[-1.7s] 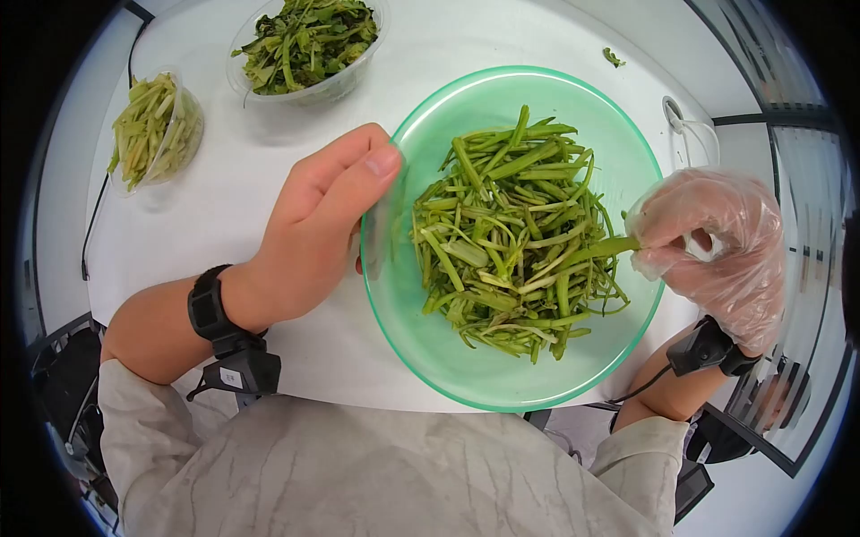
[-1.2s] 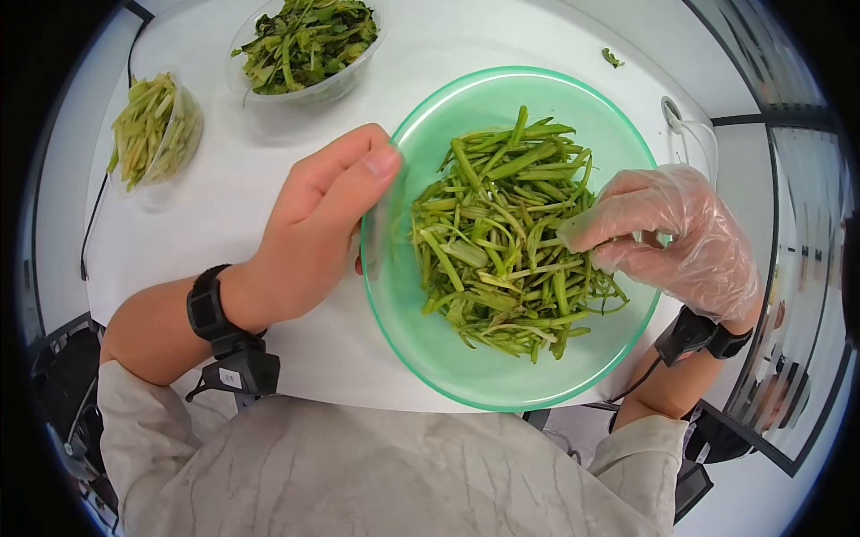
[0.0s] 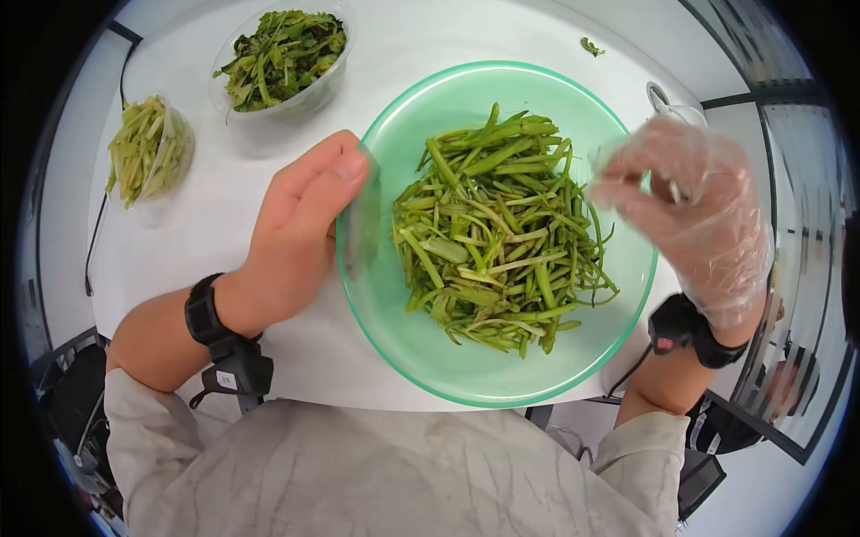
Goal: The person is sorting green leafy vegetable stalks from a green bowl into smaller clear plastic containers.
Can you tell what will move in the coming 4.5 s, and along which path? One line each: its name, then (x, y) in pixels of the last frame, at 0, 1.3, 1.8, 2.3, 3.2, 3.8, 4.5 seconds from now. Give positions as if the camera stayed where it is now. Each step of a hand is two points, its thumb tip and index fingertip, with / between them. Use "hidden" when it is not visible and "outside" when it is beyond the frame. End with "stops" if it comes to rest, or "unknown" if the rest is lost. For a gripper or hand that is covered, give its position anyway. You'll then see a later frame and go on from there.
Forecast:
long thin green stalk: hidden (549, 124) (518, 103) (498, 115) stops
right hand: (607, 195)/(611, 172) (614, 117)/(600, 91) (604, 136)/(573, 107) (640, 138)/(629, 114) (598, 116)/(584, 65) (570, 201)/(552, 178) (607, 130)/(595, 105)

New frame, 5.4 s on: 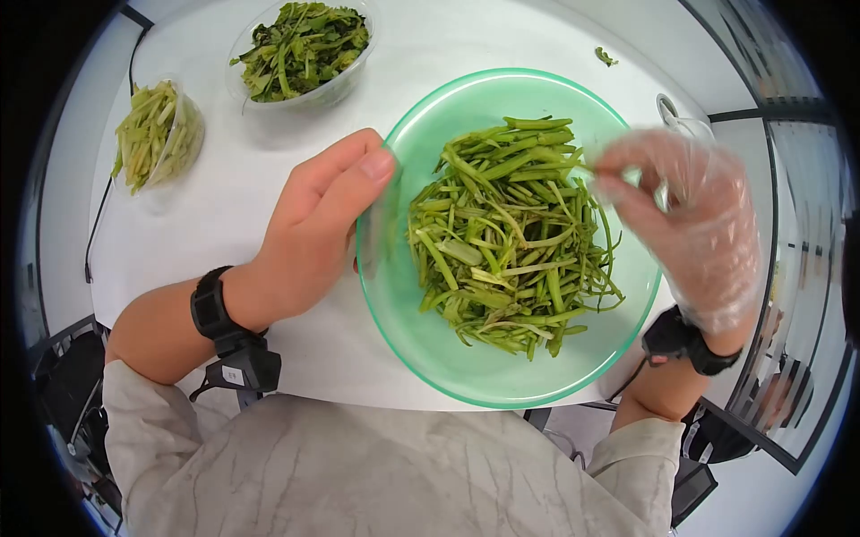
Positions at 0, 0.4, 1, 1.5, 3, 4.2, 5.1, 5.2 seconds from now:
green plastic bowl of stalks: (511, 238) (511, 238) (509, 240) (507, 240) (506, 244) (497, 249) stops
slender green stalk: (559, 161) (514, 123) (514, 123) (514, 123) hidden hidden hidden hidden
right hand: (612, 186)/(608, 158) (641, 177)/(640, 160) (622, 254)/(637, 236) (587, 291)/(601, 274) (587, 136)/(573, 119) (552, 275)/(553, 254) (590, 155)/(584, 144) (620, 244)/(617, 237)

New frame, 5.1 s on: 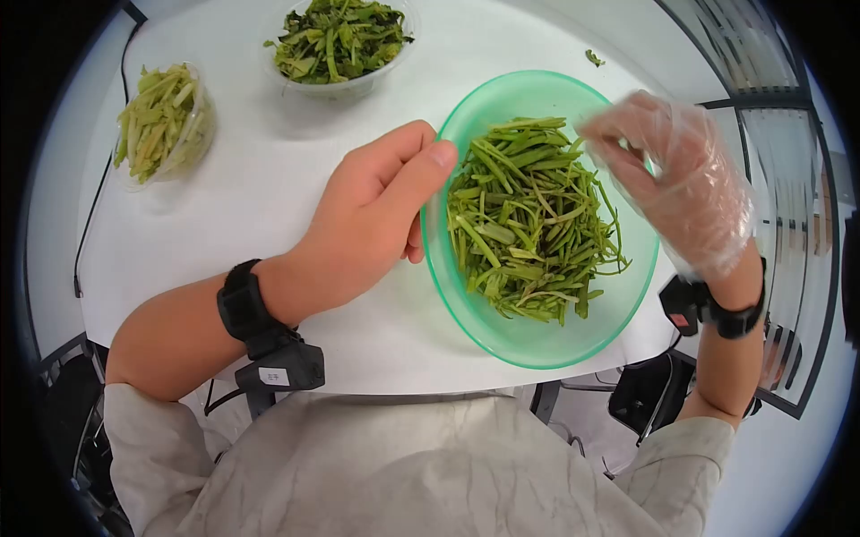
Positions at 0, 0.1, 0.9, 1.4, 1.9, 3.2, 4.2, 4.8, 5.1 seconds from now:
short flat stalk piece: hidden hidden hidden hidden hidden hidden (538, 171) (542, 115) (542, 115)
right hand: (606, 145)/(602, 136) (627, 217)/(624, 212) (624, 277)/(621, 264) (551, 120)/(550, 110) (566, 144)/(544, 117) (580, 131)/(584, 126) (553, 181)/(554, 164) (606, 136)/(594, 120) (587, 237)/(583, 215)

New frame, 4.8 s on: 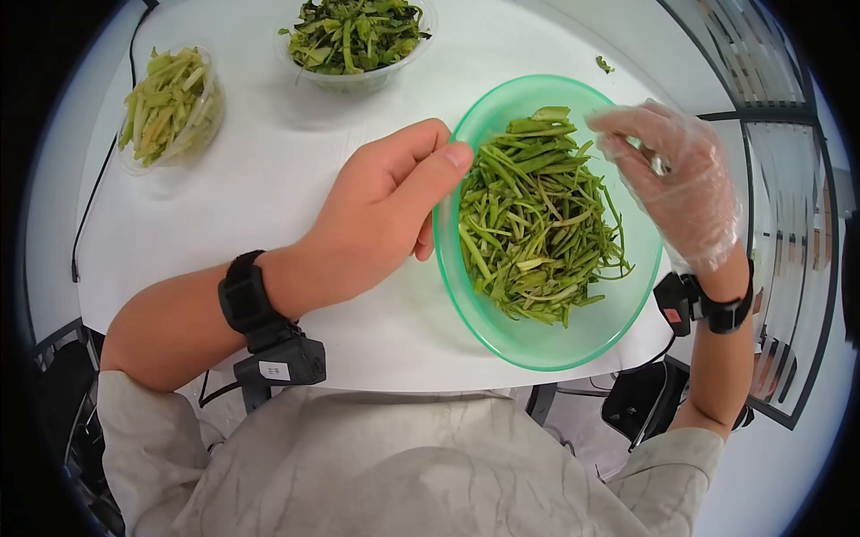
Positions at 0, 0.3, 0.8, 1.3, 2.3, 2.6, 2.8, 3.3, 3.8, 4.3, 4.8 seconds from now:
handful of green stalks: hidden hidden hidden (562, 267) (561, 278) (583, 249) (580, 245) (575, 249) (575, 249) hidden hidden
short green stalk: hidden hidden hidden hidden hidden hidden hidden hidden (611, 242) (633, 215) (599, 142)
right hand: (615, 141)/(605, 125) (591, 241)/(589, 218) (603, 271)/(616, 241) (603, 250)/(605, 233) (585, 282)/(577, 259) (592, 293)/(577, 220) (601, 294)/(593, 199) (638, 271)/(645, 240) (623, 262)/(621, 246) (635, 247)/(623, 218) (616, 155)/(608, 133)

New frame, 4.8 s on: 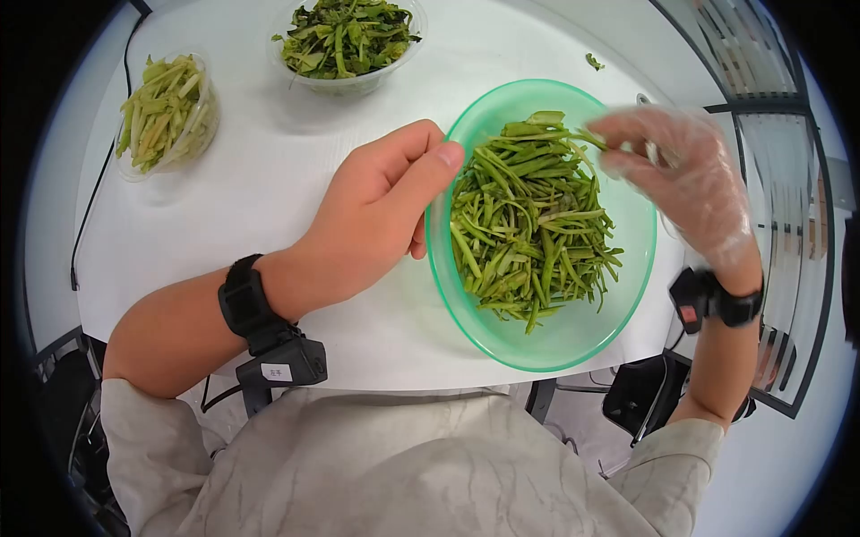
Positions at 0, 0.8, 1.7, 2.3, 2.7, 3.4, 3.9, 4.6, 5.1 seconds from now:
broad flat green stalk: hidden hidden (591, 237) (530, 120) (530, 120) hidden hidden hidden hidden
right hand: (606, 151)/(598, 130) (562, 134)/(535, 115) (623, 211)/(627, 209) (590, 121)/(600, 113) (561, 152)/(562, 134) (561, 120)/(565, 110) (578, 142)/(546, 114) (617, 211)/(623, 198) (602, 254)/(608, 241)

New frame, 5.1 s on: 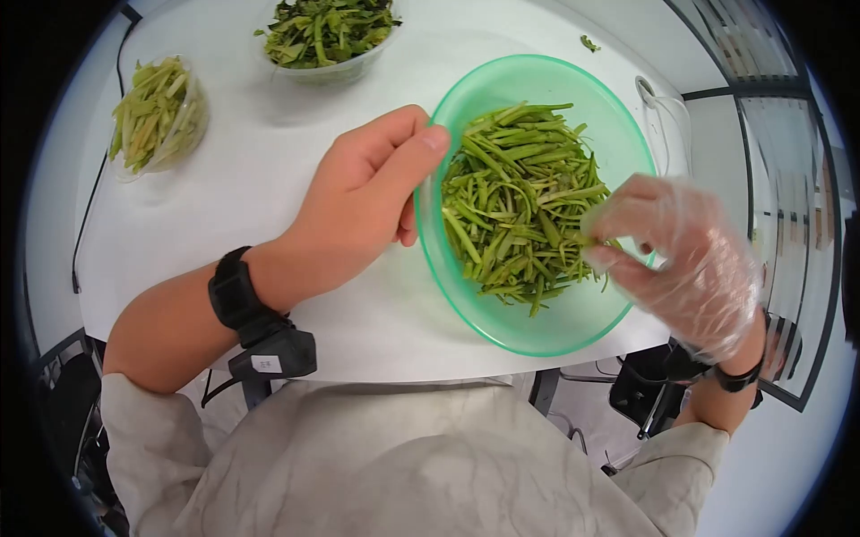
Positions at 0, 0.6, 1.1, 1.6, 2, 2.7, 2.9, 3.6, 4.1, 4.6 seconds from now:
pale green stalk: (595, 242) (564, 195) hidden hidden hidden hidden hidden hidden hidden hidden
thick green stalk: hidden hidden (575, 233) (551, 110) (549, 114) hidden hidden hidden hidden hidden
straight green stalk: hidden hidden hidden hidden (577, 198) (596, 168) (553, 93) (536, 120) hidden hidden
left hand: (441, 130)/(426, 177) (444, 135)/(421, 184) (436, 129)/(425, 174) (448, 155)/(441, 165) (442, 149)/(451, 175) (437, 147)/(445, 178) (441, 144)/(448, 178) (439, 146)/(450, 175) (437, 145)/(455, 166) (437, 145)/(456, 163)
right hand: (600, 237)/(606, 223) (604, 194)/(608, 181) (595, 244)/(589, 216) (591, 127)/(595, 103) (624, 187)/(618, 163) (642, 178)/(648, 164) (601, 112)/(598, 93) (601, 156)/(581, 125) (633, 211)/(633, 192) (616, 213)/(614, 188)

